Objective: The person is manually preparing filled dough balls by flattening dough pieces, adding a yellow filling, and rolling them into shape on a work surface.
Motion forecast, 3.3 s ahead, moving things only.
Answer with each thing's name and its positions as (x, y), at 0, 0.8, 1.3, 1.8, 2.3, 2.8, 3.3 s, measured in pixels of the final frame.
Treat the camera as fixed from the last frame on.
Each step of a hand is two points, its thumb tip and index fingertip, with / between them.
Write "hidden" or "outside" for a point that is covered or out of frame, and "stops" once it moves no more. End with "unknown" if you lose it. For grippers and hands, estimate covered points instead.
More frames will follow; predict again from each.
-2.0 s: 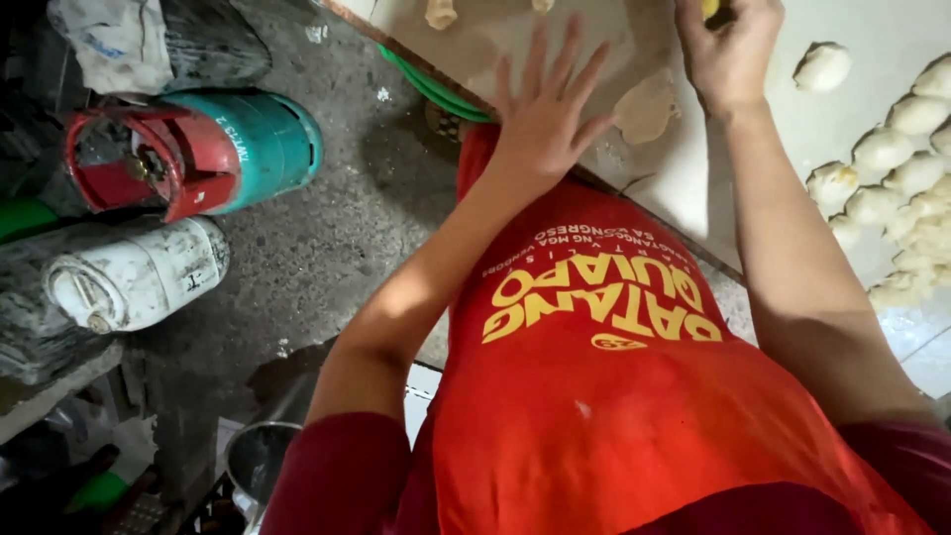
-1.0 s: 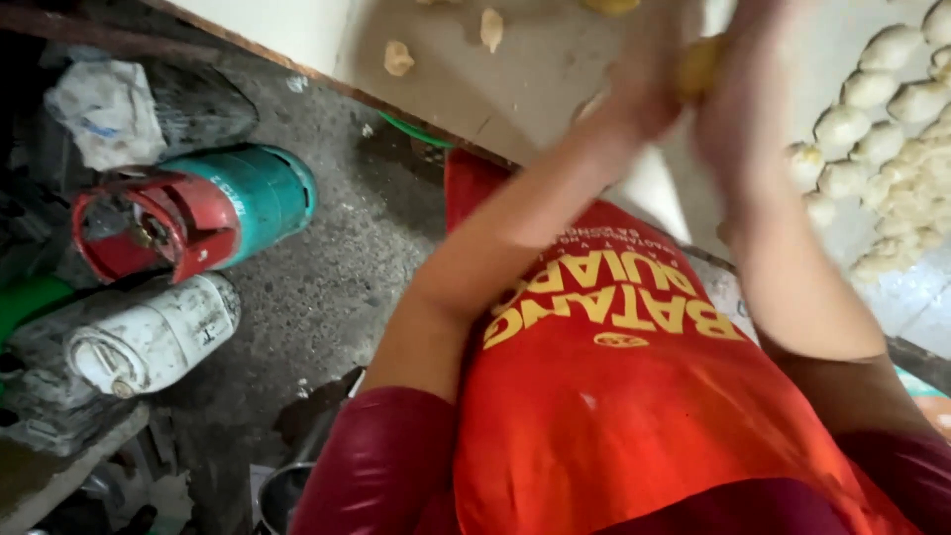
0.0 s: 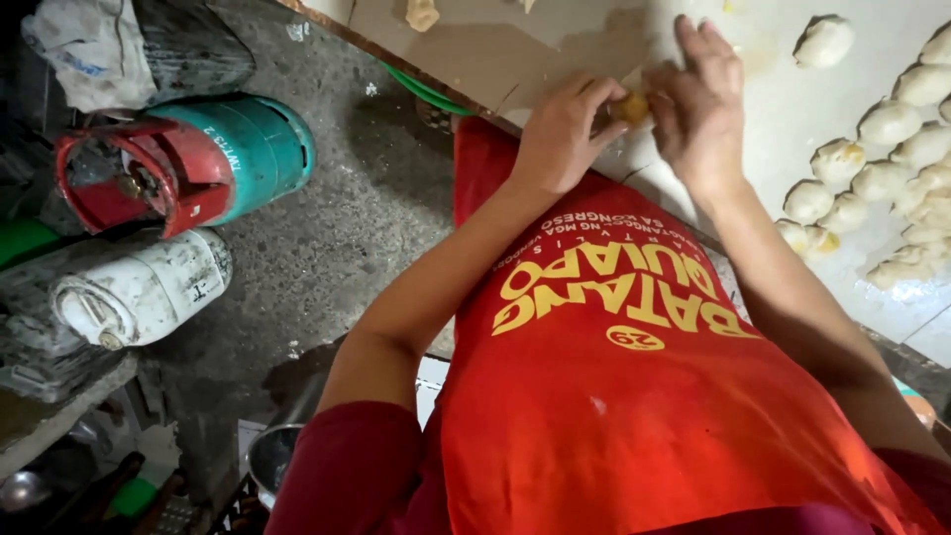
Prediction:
pale dough wrapper: (639, 101) (623, 113) (639, 126) (669, 103) (661, 117) (680, 107) (687, 114)
yellow filling ball: (633, 108) (631, 110) (646, 109) (662, 108) (641, 128) hidden hidden
left hand: (629, 133)/(620, 108) (615, 99)/(639, 63) (645, 114)/(649, 111) (656, 111)/(646, 104) (605, 142)/(624, 113) (644, 145)/(646, 108) (671, 124)/(680, 100)
right hand: (658, 89)/(649, 84) (630, 98)/(620, 123) (756, 126)/(731, 66) (646, 132)/(669, 84) (653, 158)/(719, 75) (676, 139)/(715, 78) (684, 112)/(678, 121)

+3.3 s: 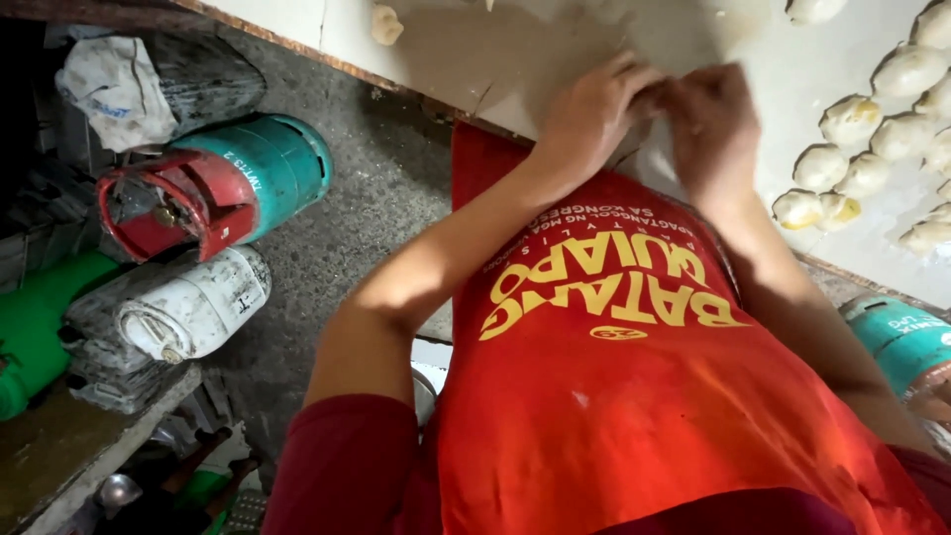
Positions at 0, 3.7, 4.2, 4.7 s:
pale dough wrapper: (654, 98) (810, 39) stops
left hand: (655, 102)/(664, 75) (593, 60)/outside outside outside
right hand: (666, 89)/(661, 99) outside outside unknown

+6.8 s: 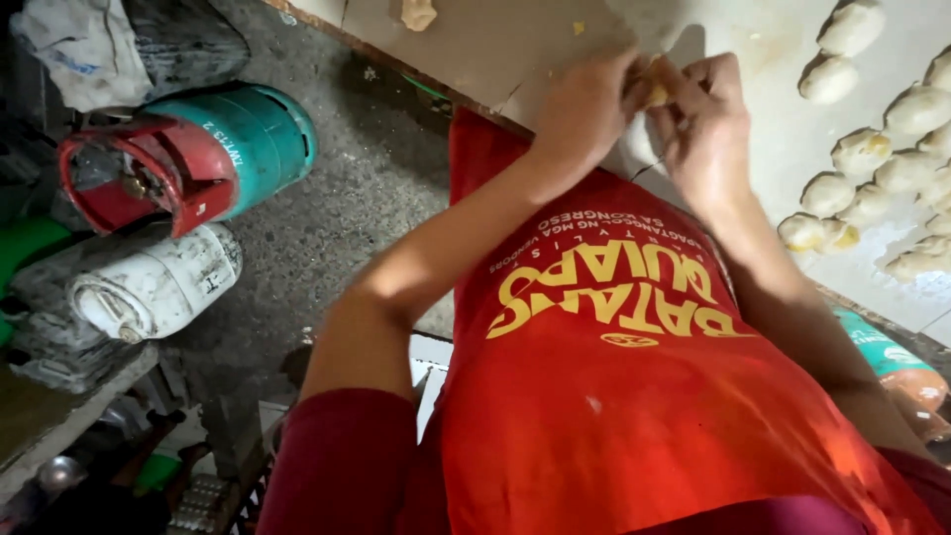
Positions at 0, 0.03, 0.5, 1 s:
pale dough wrapper: (654, 86) (654, 82) (663, 80) (724, 15)
left hand: (649, 76)/(649, 74) (655, 78)/(654, 72) (639, 94)/(656, 64) (665, 59)/outside
right hand: (670, 91)/(659, 65) (673, 82)/(662, 61) (666, 89)/(678, 84) (712, 58)/(743, 8)

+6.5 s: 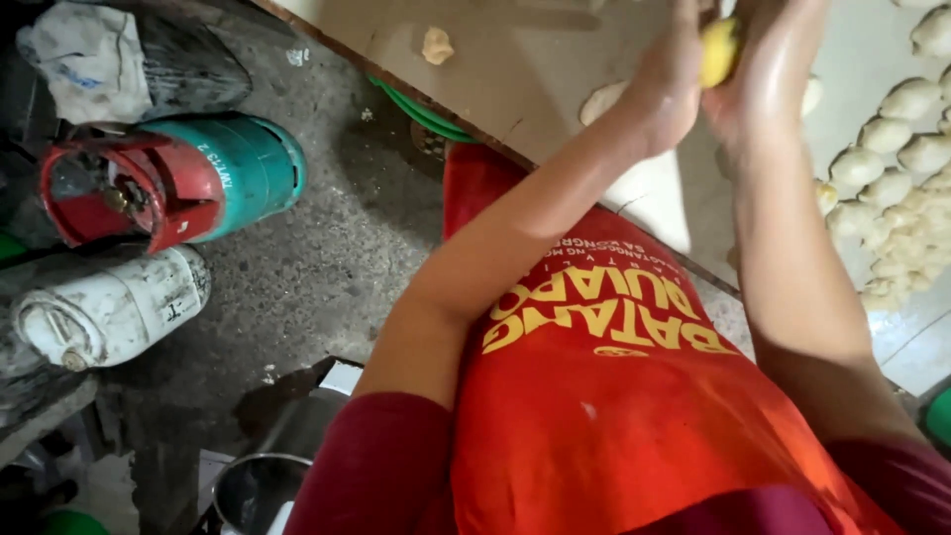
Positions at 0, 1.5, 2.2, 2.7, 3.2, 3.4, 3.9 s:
pale dough wrapper: (603, 104) (617, 130) (612, 126) (619, 117) (616, 125) (618, 116) (662, 66)
yellow filling ball: (718, 51) (611, 128) (615, 124) (617, 121) hidden hidden hidden
left hand: outside/(735, 12) (609, 139)/(623, 112) (619, 114)/(612, 115) (594, 134)/(610, 97) (595, 120)/(612, 103) (585, 133)/(613, 101) (634, 83)/(650, 51)

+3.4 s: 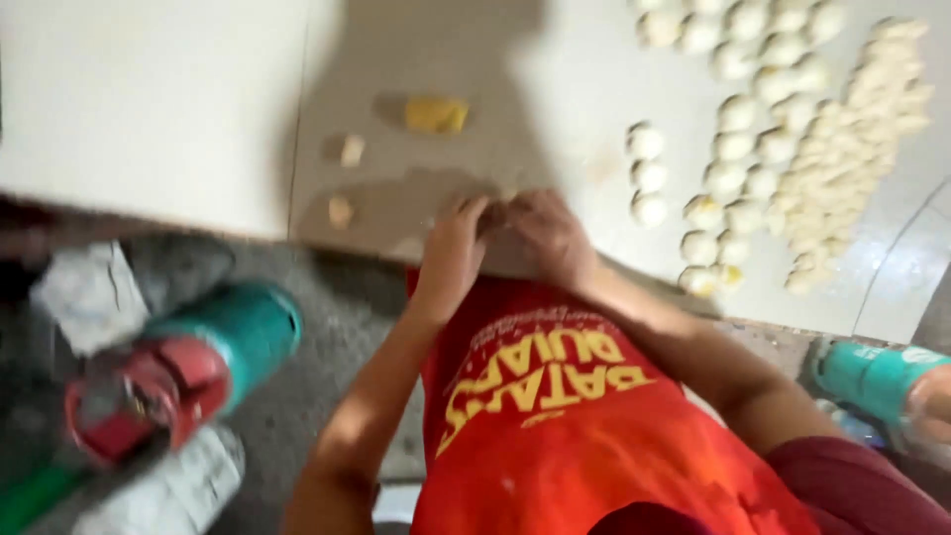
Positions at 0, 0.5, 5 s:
pale dough wrapper: (499, 210) (517, 160) hidden
yellow filling log: (435, 114) (435, 114) (459, 88)
left hand: (482, 230)/(492, 198) (496, 185)/(499, 156) (382, 82)/(406, 103)
right hand: (506, 212)/(495, 215) (506, 177)/(531, 139) (436, 100)/(435, 84)

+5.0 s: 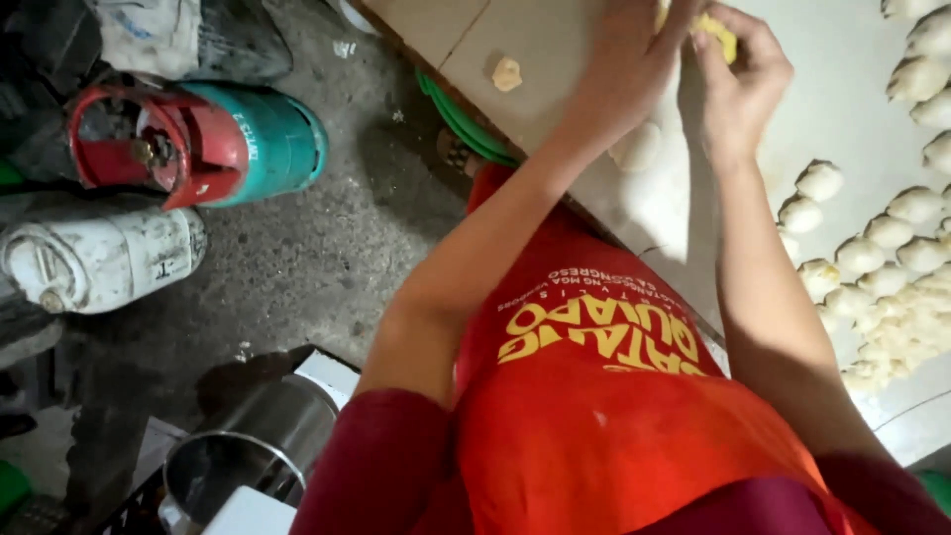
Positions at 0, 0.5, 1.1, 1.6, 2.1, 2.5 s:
pale dough wrapper: (636, 146) (636, 146) (636, 146) (639, 137) (623, 152) (656, 147)
yellow filling ball: hidden (744, 113) (667, 160) (633, 145) (617, 144) hidden
yellow filling log: (704, 30) (654, 23) hidden hidden hidden hidden
left hand: outside/(694, 8) (766, 39)/(770, 68) (632, 61)/(639, 75) (619, 159)/(626, 133) (627, 134)/(647, 128) (646, 154)/(652, 138)
right hand: (700, 26)/(711, 8) (906, 105)/(833, 11) (656, 170)/(674, 140) (666, 146)/(655, 150) (619, 211)/(608, 186) (620, 181)/(711, 112)

